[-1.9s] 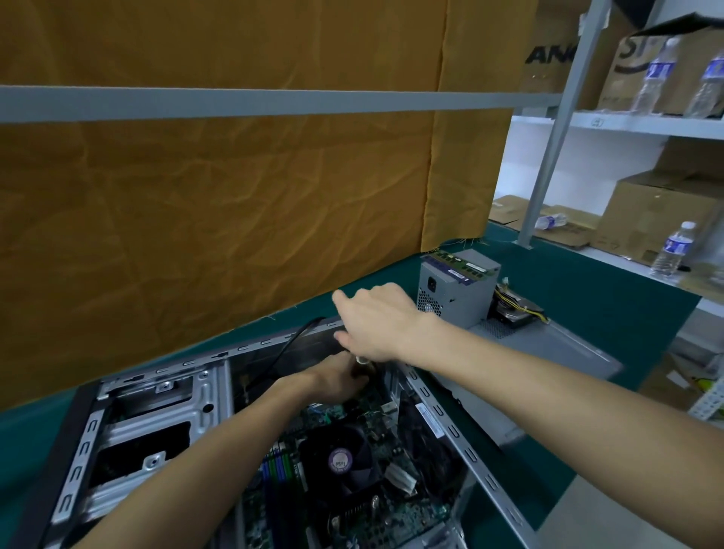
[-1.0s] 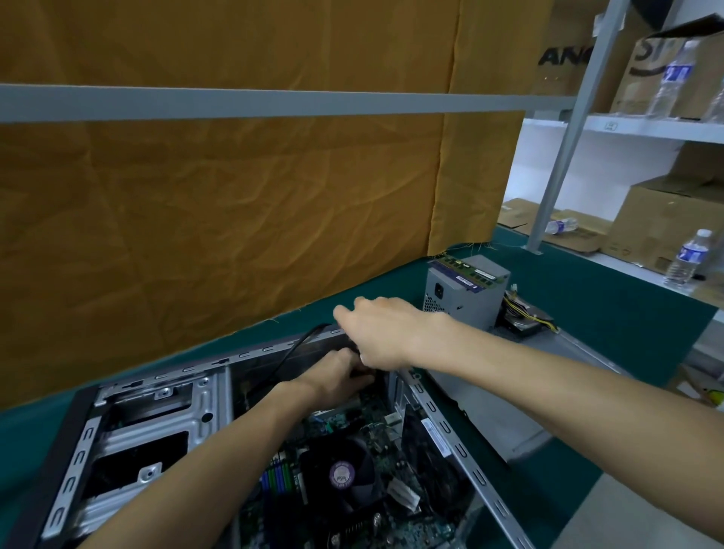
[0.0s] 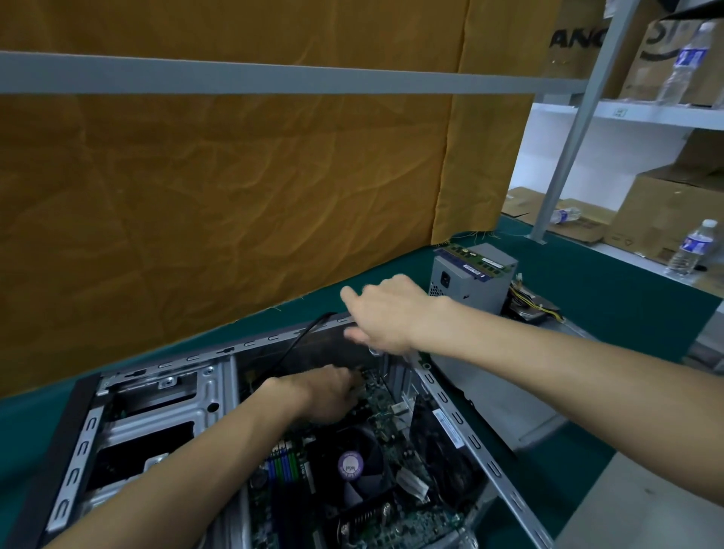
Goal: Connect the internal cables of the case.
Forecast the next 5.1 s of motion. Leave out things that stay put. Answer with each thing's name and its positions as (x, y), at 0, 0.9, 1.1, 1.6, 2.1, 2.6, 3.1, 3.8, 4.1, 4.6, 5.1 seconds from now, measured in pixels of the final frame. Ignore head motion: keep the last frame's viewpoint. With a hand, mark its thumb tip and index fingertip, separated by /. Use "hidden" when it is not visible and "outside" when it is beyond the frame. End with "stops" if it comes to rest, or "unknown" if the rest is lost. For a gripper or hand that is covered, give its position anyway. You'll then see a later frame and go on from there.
screwdriver with gray and white handle: (376, 351) (361, 340) (358, 338) (369, 342) (371, 345) hidden hidden hidden (376, 347) (376, 334) (482, 297)
left hand: (355, 394)/(352, 396) (384, 402)/(372, 378) (384, 402)/(372, 379) (379, 405)/(381, 385) (377, 407)/(383, 386) (372, 391)/(368, 381) (370, 395)/(373, 382) (374, 395)/(375, 383) (376, 394)/(376, 385) (376, 392)/(373, 388) (379, 391)/(381, 379)
right hand: (352, 322)/(354, 295) (338, 330)/(334, 301) (360, 334)/(347, 315) (366, 332)/(349, 300) (366, 330)/(356, 302) (364, 326)/(356, 302) (366, 325)/(348, 300) (358, 328)/(347, 300) (353, 321)/(347, 285) (376, 317)/(375, 307) (488, 307)/(467, 314)

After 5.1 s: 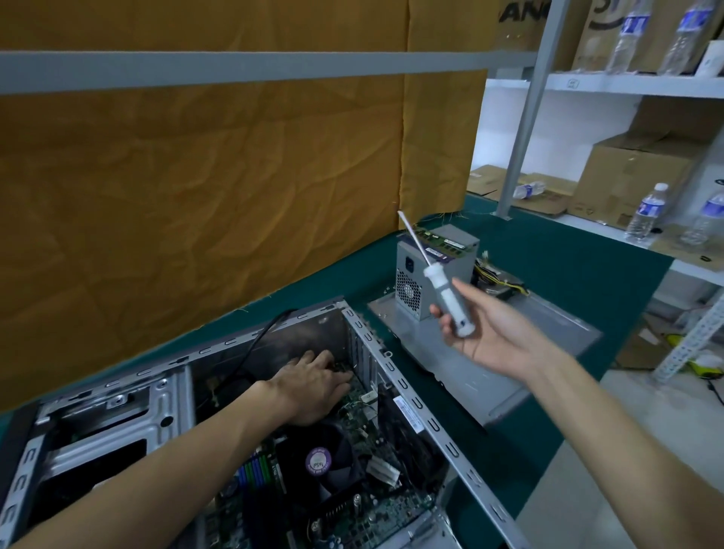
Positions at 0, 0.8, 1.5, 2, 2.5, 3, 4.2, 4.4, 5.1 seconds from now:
screwdriver with gray and white handle: (439, 280) (389, 306) (390, 290) (369, 358) (392, 398) (338, 353) (256, 364) stops
open desktop computer case: (246, 451) (246, 451) (246, 451) (246, 451) (251, 455) (226, 463) (235, 476) stops
small metal screw: hidden hidden (348, 282) (333, 303) hidden hidden (181, 312) (171, 318) (168, 330)
left hand: (349, 383)/(352, 371) (327, 320)/(336, 300) (351, 295)/(356, 280) (324, 314)/(330, 306) (279, 320)/(269, 331) (196, 334)/(186, 347) (174, 311)/(183, 317) (166, 310)/(175, 316) (159, 322)/(181, 320)
right hand: (445, 289)/(427, 298) (382, 313)/(385, 314) (347, 274)/(345, 288) (330, 301)/(318, 317) (377, 395)/(415, 411) (320, 377)/(340, 343) (247, 383)/(250, 360) (246, 383)/(252, 360) (256, 391)/(265, 363)

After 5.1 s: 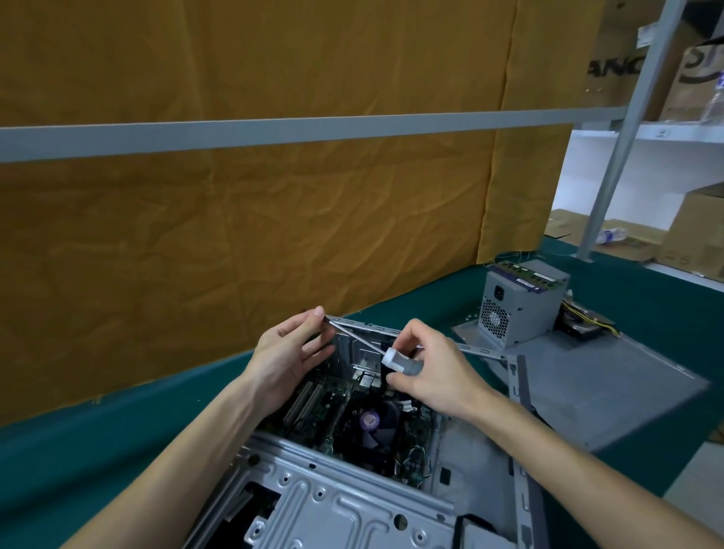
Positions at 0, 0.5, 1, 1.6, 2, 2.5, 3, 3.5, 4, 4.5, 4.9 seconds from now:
screwdriver with gray and white handle: (389, 357) (384, 350) (387, 342) (364, 331) (349, 332) (342, 332) (329, 340) hidden hidden hidden hidden
left hand: (323, 310)/(329, 313) (317, 309)/(321, 314) (313, 316)/(313, 325) (331, 385)/(338, 381) (325, 387)/(342, 380) (327, 395)/(344, 379) (336, 406)/(345, 382) (334, 409)/(346, 381) (336, 404)/(348, 382) (342, 402)/(349, 381) (343, 400)/(348, 380)
right hand: (385, 376)/(396, 353) (387, 361)/(395, 349) (399, 357)/(404, 337) (352, 329)/(365, 314) (337, 335)/(344, 319) (342, 330)/(337, 309) (323, 332)/(320, 302) (319, 314)/(330, 293) (330, 321)/(331, 298) (327, 323)/(327, 300) (330, 324)/(334, 300)

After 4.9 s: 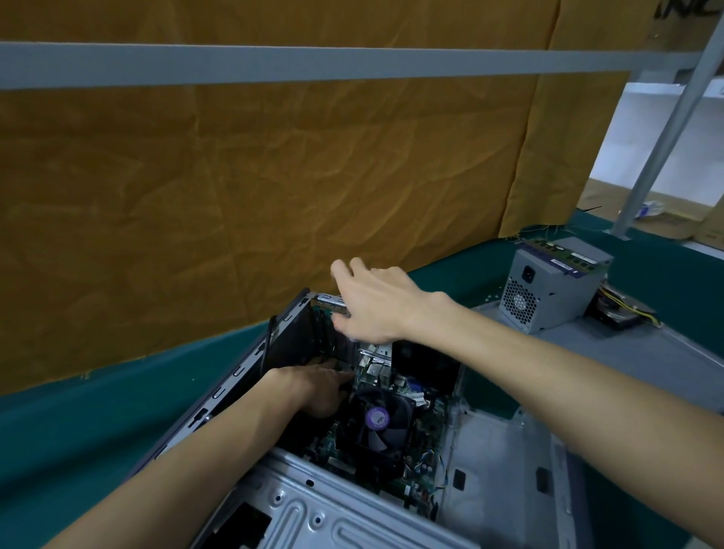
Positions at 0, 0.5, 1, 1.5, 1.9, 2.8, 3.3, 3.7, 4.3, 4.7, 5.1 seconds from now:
screwdriver with gray and white handle: hidden (355, 335) (352, 333) (350, 334) (349, 330) (350, 326) (350, 325) (344, 325) (356, 317) (412, 255) (427, 281)
open desktop computer case: (355, 453) (355, 453) (355, 453) (355, 453) (355, 453) (355, 453) (352, 465) (350, 467) (339, 444) (338, 432) (323, 445)
left hand: (349, 389)/(354, 365) (349, 388)/(354, 366) (348, 387)/(354, 364) (349, 388)/(355, 365) (350, 386)/(355, 365) (348, 381)/(355, 370) (332, 379)/(312, 412) (333, 383)/(304, 417) (329, 358)/(291, 384) (334, 341)/(294, 375) (374, 383)/(316, 422)
right hand: (335, 308)/(341, 280) (331, 301)/(340, 271) (338, 308)/(333, 280) (333, 306)/(333, 285) (347, 316)/(339, 295) (350, 319)/(346, 298) (350, 323)/(346, 299) (338, 316)/(349, 301) (348, 305)/(361, 291) (423, 277)/(416, 274) (421, 303)/(448, 314)

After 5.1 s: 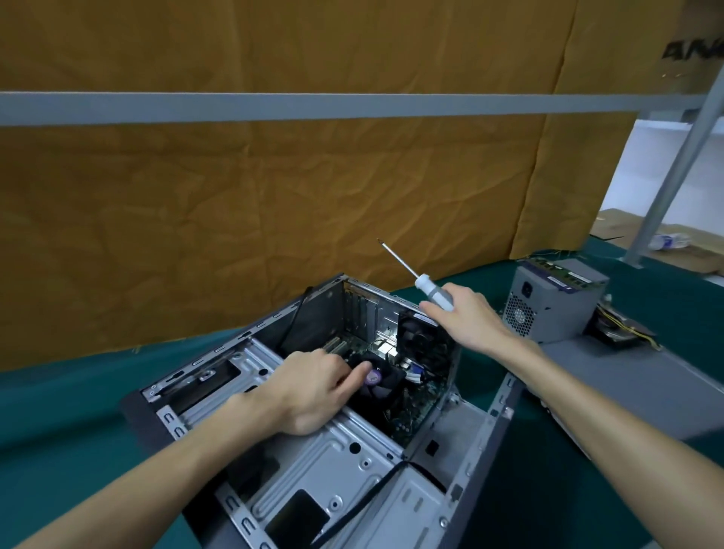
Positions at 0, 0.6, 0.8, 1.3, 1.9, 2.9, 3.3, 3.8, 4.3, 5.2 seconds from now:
screwdriver with gray and white handle: (427, 285) (489, 294) (524, 320) (496, 321) (498, 295) (431, 320) (431, 322) (433, 323) (482, 331) (468, 354)
open desktop computer case: (328, 419) (335, 398) (328, 392) stops
small metal screw: hidden hidden hidden hidden hidden (374, 260) (371, 265) (367, 279) (400, 348) hidden
left hand: (371, 360)/(322, 390) (408, 332)/(403, 324) (449, 315)/(469, 303) (450, 315)/(456, 329) (458, 301)/(466, 284) (369, 260)/(373, 257) (370, 261)/(374, 260) (366, 278)/(366, 276) (404, 358)/(401, 347) (438, 408)/(458, 410)
right hand: (421, 304)/(443, 314) (481, 309)/(492, 325) (522, 344)/(527, 336) (484, 325)/(494, 333) (468, 302)/(469, 301) (424, 328)/(425, 326) (424, 332)/(427, 330) (426, 331)/(440, 326) (495, 332)/(504, 317) (452, 347)/(468, 329)

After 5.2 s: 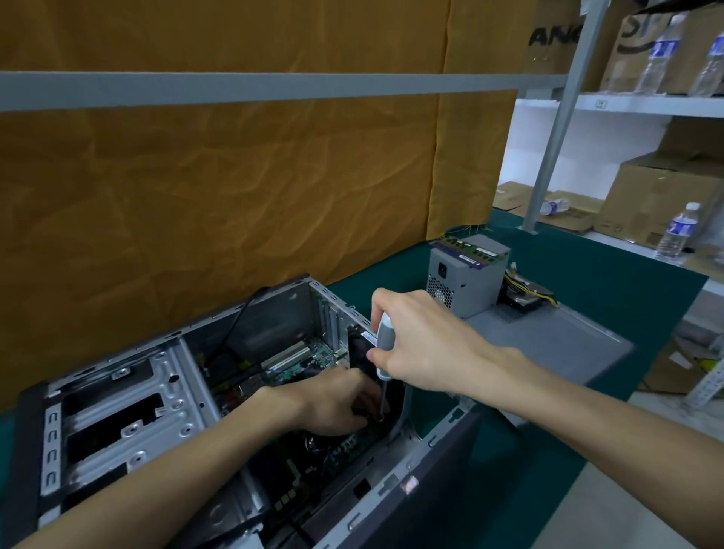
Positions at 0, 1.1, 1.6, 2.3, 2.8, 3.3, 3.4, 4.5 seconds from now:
screwdriver with gray and white handle: (385, 354) (380, 391) (377, 391) (372, 367) (377, 375) (379, 373) (381, 382) (378, 383)
left hand: (366, 413)/(388, 410) (385, 410)/(374, 402) (382, 401)/(378, 394) (347, 420)/(343, 381) (347, 419)/(344, 382) (375, 432)/(393, 420) (371, 431)/(379, 425) (371, 437)/(379, 426)
right hand: (369, 349)/(381, 328) (351, 354)/(367, 329) (373, 364)/(363, 342) (354, 355)/(355, 323) (362, 365)/(355, 331) (374, 364)/(375, 341) (384, 361)/(379, 347) (379, 361)/(366, 343)

